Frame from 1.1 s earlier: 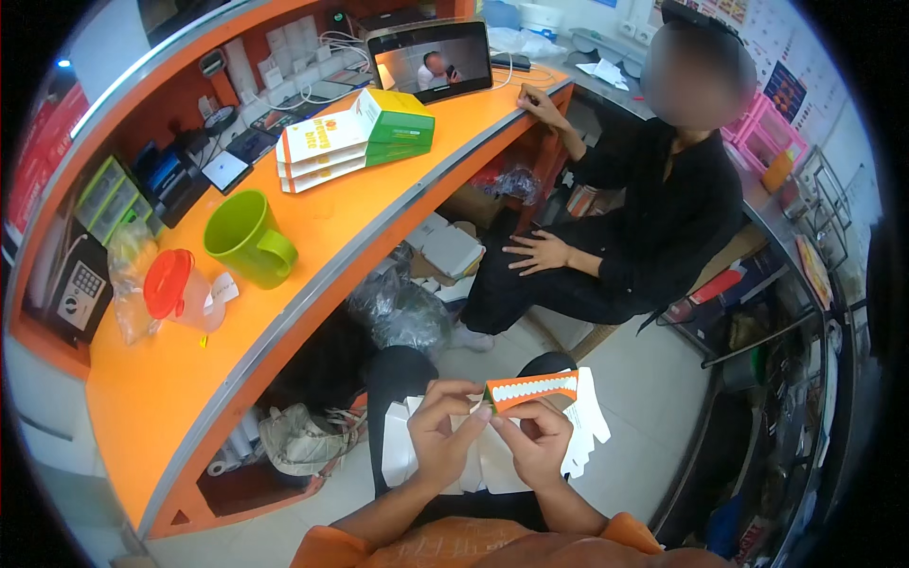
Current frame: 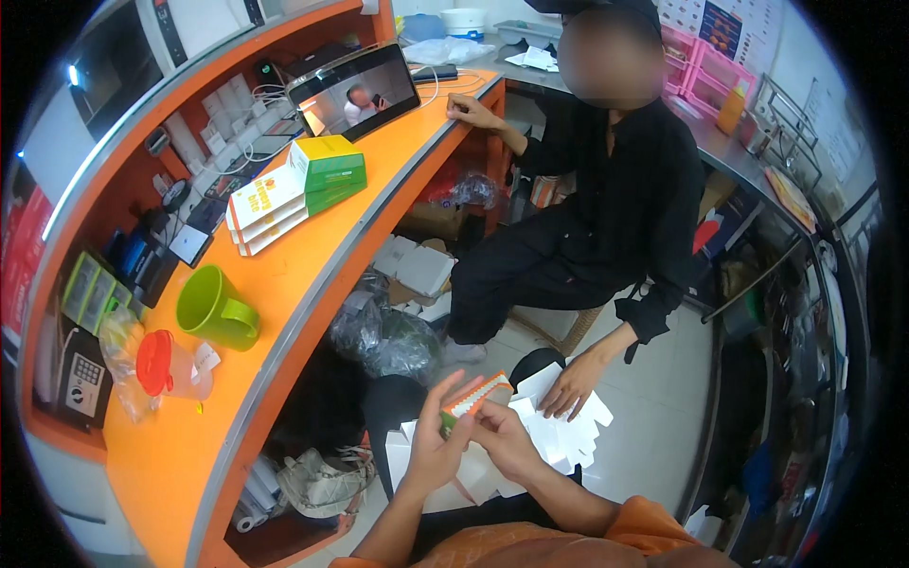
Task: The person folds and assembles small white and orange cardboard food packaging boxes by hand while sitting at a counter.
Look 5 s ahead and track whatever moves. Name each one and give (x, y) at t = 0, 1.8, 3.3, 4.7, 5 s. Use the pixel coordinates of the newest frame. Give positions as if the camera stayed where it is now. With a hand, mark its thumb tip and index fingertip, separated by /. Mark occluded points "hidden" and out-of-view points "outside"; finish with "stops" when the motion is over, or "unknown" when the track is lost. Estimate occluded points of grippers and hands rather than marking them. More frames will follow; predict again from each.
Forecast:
white, orange and green cardboard food box: (473, 402) (463, 407) (427, 354) (306, 203) (297, 195)
left hand: (470, 413)/(465, 376) (416, 402)/(409, 389) (346, 418)/(381, 414) (419, 405)/(415, 411) (416, 407)/(412, 414)
right hand: (461, 423)/(450, 413) (452, 449)/(452, 426) (401, 405)/(401, 377) (289, 239)/(288, 226) (272, 244)/(280, 237)

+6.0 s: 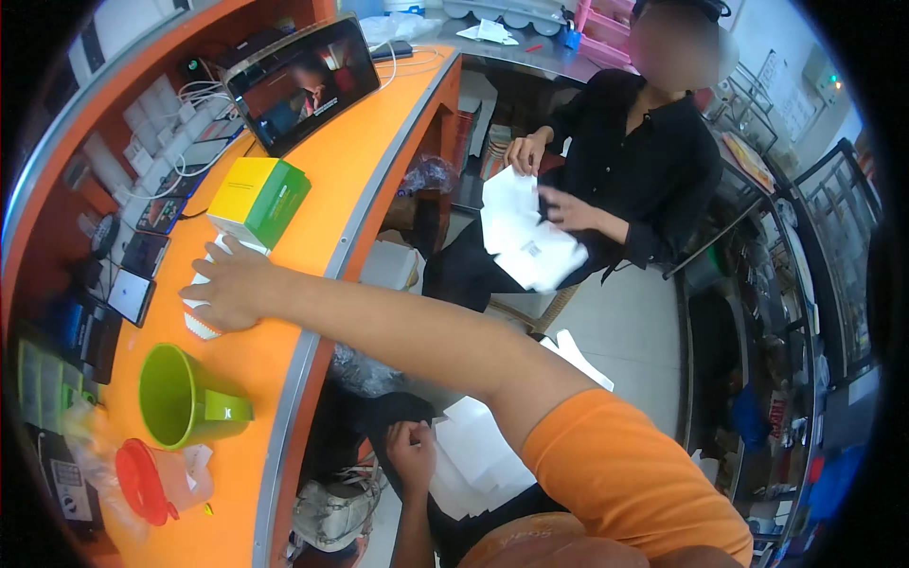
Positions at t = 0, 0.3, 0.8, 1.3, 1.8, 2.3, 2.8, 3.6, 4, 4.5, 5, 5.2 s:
white, orange and green cardboard food box: (244, 227) (244, 232) (245, 231) (243, 223) (222, 211) stops
white, orange and green cardboard food box: (483, 447) (483, 447) (483, 447) (483, 447) (483, 447) (483, 447) (483, 447) (483, 447) (502, 455) (513, 466) (533, 456) (489, 409)
left hand: (424, 426)/(420, 436) (425, 423)/(420, 435) (428, 422)/(423, 434) (433, 416)/(427, 426) (431, 415)/(425, 427) (438, 418)/(432, 422) (443, 429)/(434, 421) (464, 456)/(430, 432) (439, 453)/(434, 454) (441, 452)/(439, 454) (469, 428)/(477, 413) (450, 423)/(456, 405)
right hand: (199, 315)/(186, 295) (200, 316)/(188, 296) (203, 316)/(193, 289) (202, 309)/(204, 284) (271, 372)/(249, 323) (526, 386)/(530, 370) (516, 389)/(526, 383) (523, 422)/(519, 403) (524, 435)/(520, 424) (526, 458)/(530, 445) (555, 428)/(546, 419) (553, 406)/(542, 399)

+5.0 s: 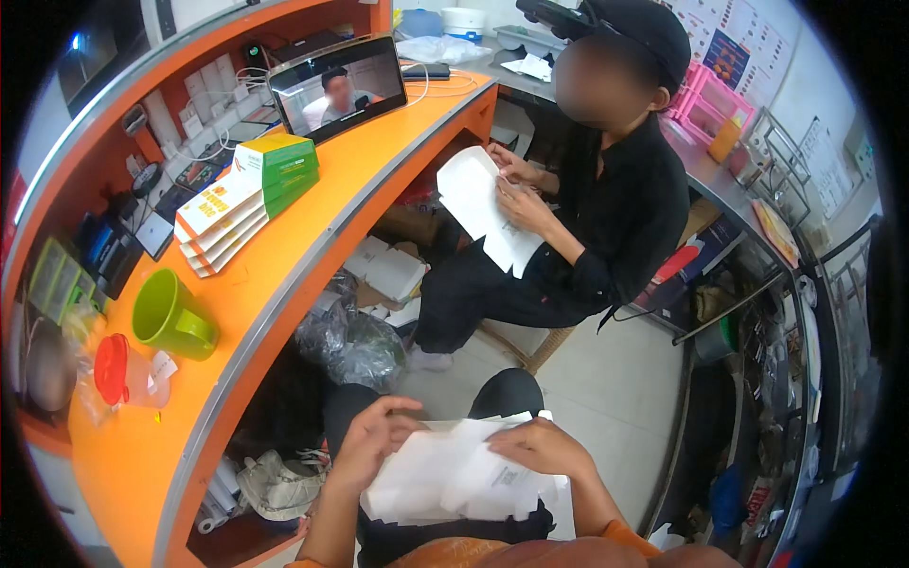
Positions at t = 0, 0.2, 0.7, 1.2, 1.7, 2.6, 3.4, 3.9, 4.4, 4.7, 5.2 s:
white, orange and green cardboard food box: (462, 473) (434, 417) (429, 382) (359, 414) (429, 393) (402, 434) (435, 434) (428, 400) (399, 392) (395, 405) (420, 444)
left hand: (400, 422)/(414, 412) (393, 418)/(410, 407) (400, 461)/(419, 436) (360, 424)/(359, 427) (399, 442)/(352, 395) (378, 411)/(394, 405) (401, 420)/(408, 426) (429, 436)/(428, 418) (456, 440)/(459, 395) (436, 454)/(376, 407) (402, 435)/(392, 413)
right hand: (494, 453)/(489, 443) (492, 428)/(486, 420) (476, 402)/(473, 387) (444, 479)/(429, 431) (425, 473)/(424, 458) (426, 508)/(425, 489) (446, 443)/(438, 439) (443, 433)/(431, 418) (461, 420)/(483, 365) (454, 428)/(442, 401) (472, 431)/(467, 423)

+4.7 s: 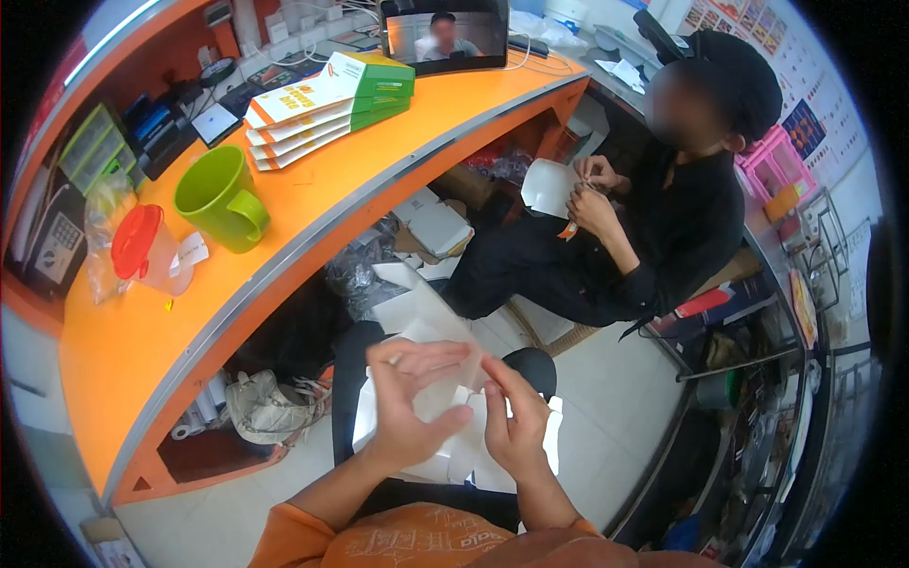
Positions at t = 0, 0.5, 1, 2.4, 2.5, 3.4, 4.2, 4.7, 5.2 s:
white, orange and green cardboard food box: (433, 348) (446, 394) (450, 380) (467, 361) (492, 353) (465, 429) (462, 443) (457, 411) (467, 389)
left hand: (470, 406)/(424, 342) (439, 378)/(436, 353) (461, 404)/(455, 383) (472, 423)/(478, 394) (473, 431)/(486, 388) (433, 416)/(441, 369) (476, 409)/(492, 412) (470, 402)/(490, 369) (468, 411)/(471, 345)
right hand: (488, 385)/(485, 355) (507, 392)/(503, 383) (527, 392)/(521, 387) (476, 416)/(519, 351) (474, 409)/(525, 328) (516, 442)/(512, 416) (440, 471)/(438, 466) (439, 469)/(435, 456) (462, 443)/(462, 434)

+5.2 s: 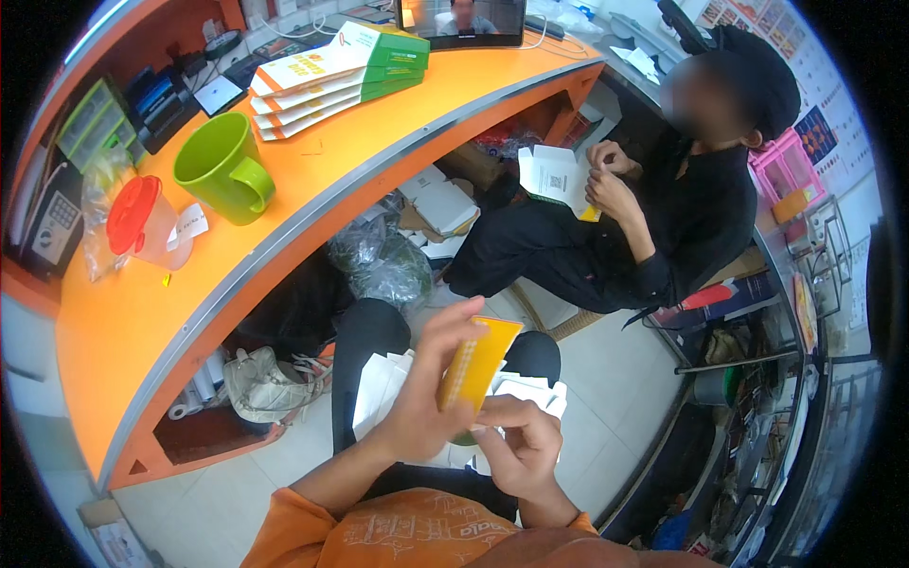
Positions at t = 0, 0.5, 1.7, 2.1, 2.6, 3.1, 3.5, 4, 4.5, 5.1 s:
white, orange and green cardboard food box: (477, 372) (524, 367) (533, 375) (539, 367) (496, 372) (432, 419) (443, 419) (429, 386) (455, 316) (430, 347)
left hand: (480, 396)/(483, 326) (466, 397)/(491, 370) (489, 394)/(480, 400) (498, 412)/(481, 401) (521, 440)/(520, 423) (404, 301)/(420, 328) (416, 326)/(457, 334) (429, 363)/(452, 349) (487, 357)/(483, 326) (482, 364)/(470, 349)
right hand: (468, 428)/(470, 419) (521, 397)/(532, 387) (493, 409)/(511, 378) (513, 411)/(506, 373) (527, 425)/(491, 377) (517, 373)/(502, 339) (520, 381)/(488, 380) (479, 385)/(502, 330) (522, 375)/(505, 330) (517, 378)/(522, 365)

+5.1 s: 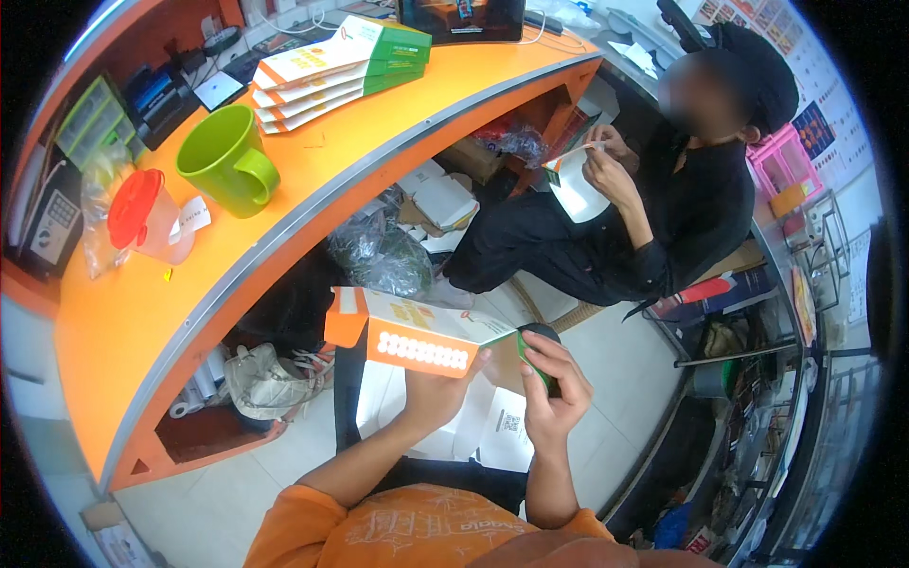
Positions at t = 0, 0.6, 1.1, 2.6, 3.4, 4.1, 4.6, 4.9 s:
white, orange and green cardboard food box: (433, 338) (421, 391) (395, 398) (483, 324) (502, 330) (543, 361) (540, 383) (552, 404)
left hand: (485, 354)/(472, 340) (480, 386)/(473, 353) (471, 393)/(466, 352) (441, 387)/(461, 361) (467, 348)/(448, 285) (474, 392)/(498, 346) (479, 367)/(483, 351) (474, 376)/(480, 359)
right hand: (520, 368)/(525, 354) (496, 376)/(503, 369) (488, 383)/(485, 370) (531, 375)/(517, 345) (466, 388)/(466, 373) (510, 357)/(511, 350) (503, 365)/(512, 354) (491, 386)/(500, 371)

